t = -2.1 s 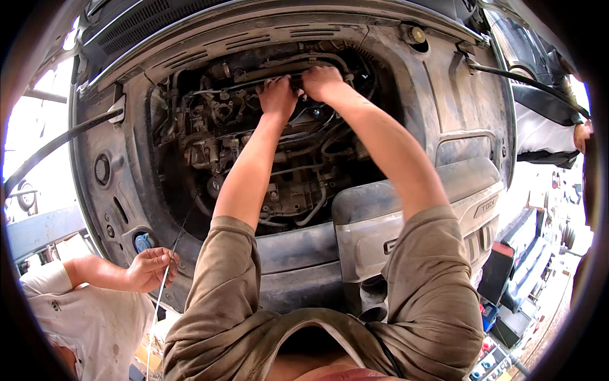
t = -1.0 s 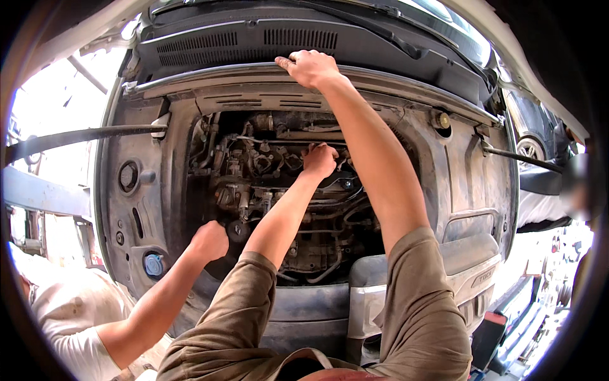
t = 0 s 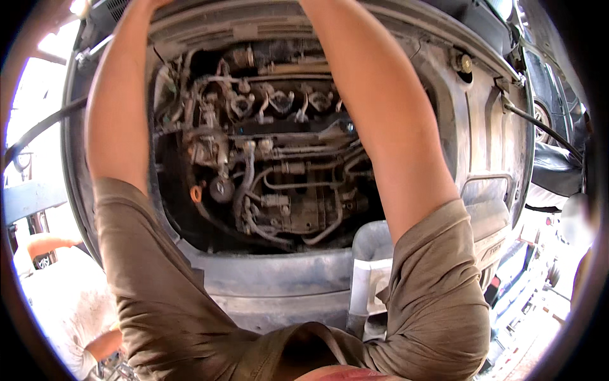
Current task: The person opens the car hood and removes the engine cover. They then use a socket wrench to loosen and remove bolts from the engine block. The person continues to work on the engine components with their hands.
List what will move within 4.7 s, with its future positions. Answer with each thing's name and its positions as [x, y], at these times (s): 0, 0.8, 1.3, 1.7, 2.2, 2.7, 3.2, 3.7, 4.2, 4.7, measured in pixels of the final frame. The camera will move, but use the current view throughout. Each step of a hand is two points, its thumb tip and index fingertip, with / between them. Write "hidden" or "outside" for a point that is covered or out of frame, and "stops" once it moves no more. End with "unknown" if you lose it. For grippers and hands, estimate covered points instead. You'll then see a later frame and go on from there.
left hand: [154, 3]/[151, 5] outside [342, 32]/[343, 23] [251, 87]/[245, 82] [253, 96]/[246, 93] [255, 96]/[253, 92] [254, 93]/[247, 90] [361, 119]/[358, 107] [357, 118]/[357, 108] [347, 115]/[352, 100]
right hand: outside outside [365, 37]/[355, 30] [380, 95]/[378, 88] [379, 92]/[377, 86] [377, 97]/[369, 88] [371, 95]/[368, 86] [375, 96]/[370, 86] [373, 97]/[365, 86] [355, 94]/[356, 87]

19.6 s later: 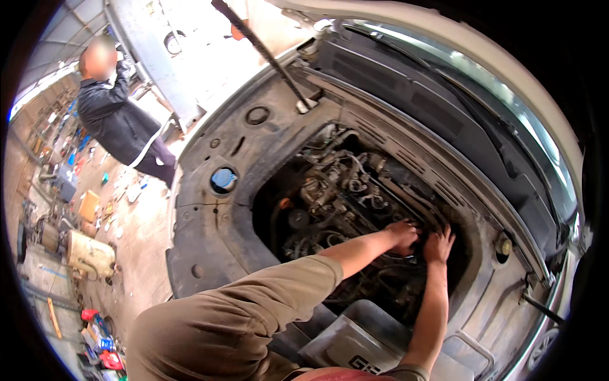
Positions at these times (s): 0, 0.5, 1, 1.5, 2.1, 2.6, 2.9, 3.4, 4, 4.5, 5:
chrome ratchet wrench: hidden hidden hidden hidden hidden hidden hidden [426, 122] [423, 122] [437, 105] [210, 346]
chrome deep socket: hidden hidden hidden hidden hidden hidden hidden hidden hidden [430, 112] [196, 321]
left hand: [411, 253]/[416, 243] [403, 246]/[412, 230] [234, 253]/[241, 237] [226, 270]/[234, 258] [222, 271]/[233, 264] [222, 274]/[233, 267] [220, 275]/[232, 268] [219, 275]/[229, 272] [220, 276]/[230, 269] [219, 267]/[226, 265] [223, 258]/[230, 246]
right hand: [431, 238]/[431, 235] [423, 255]/[429, 246] [479, 254]/[495, 245] [404, 114]/[415, 127] [349, 81]/[360, 88] [363, 90]/[380, 105] [398, 109]/[415, 125] [414, 122]/[425, 132] [424, 131]/[427, 136] [427, 106]/[422, 105] [196, 328]/[205, 290]

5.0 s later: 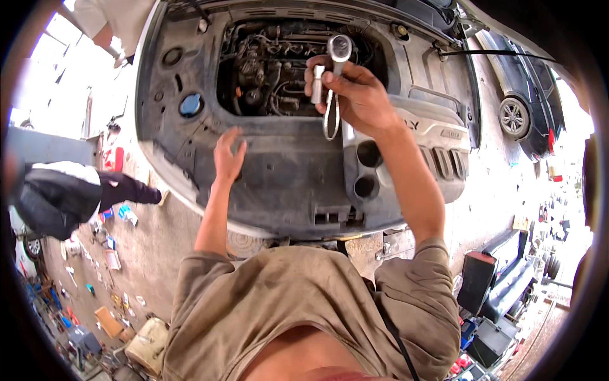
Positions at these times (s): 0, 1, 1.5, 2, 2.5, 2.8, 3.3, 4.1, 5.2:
chrome ratchet wrench: [335, 84] [398, 270] [367, 255] [342, 251] [325, 240] [323, 158] [288, 31] [290, 41] [293, 42]
chrome deep socket: [317, 85] [377, 274] [354, 255] [321, 236] [305, 247] [311, 165] hidden hidden hidden
left hand: [245, 146]/[242, 133] [369, 278]/[375, 267] [351, 263]/[351, 249] [315, 243]/[314, 236] [295, 240]/[300, 261] [299, 161]/[310, 182] [271, 62]/[269, 61] [276, 54]/[274, 49] [289, 50]/[287, 51]
right hand: [325, 74]/[307, 66] [401, 271]/[379, 260] [367, 259]/[350, 241] [337, 243]/[323, 226] [320, 256]/[307, 231] [314, 170]/[309, 161] [283, 36]/[284, 30] [289, 45]/[284, 39] [293, 46]/[292, 39]

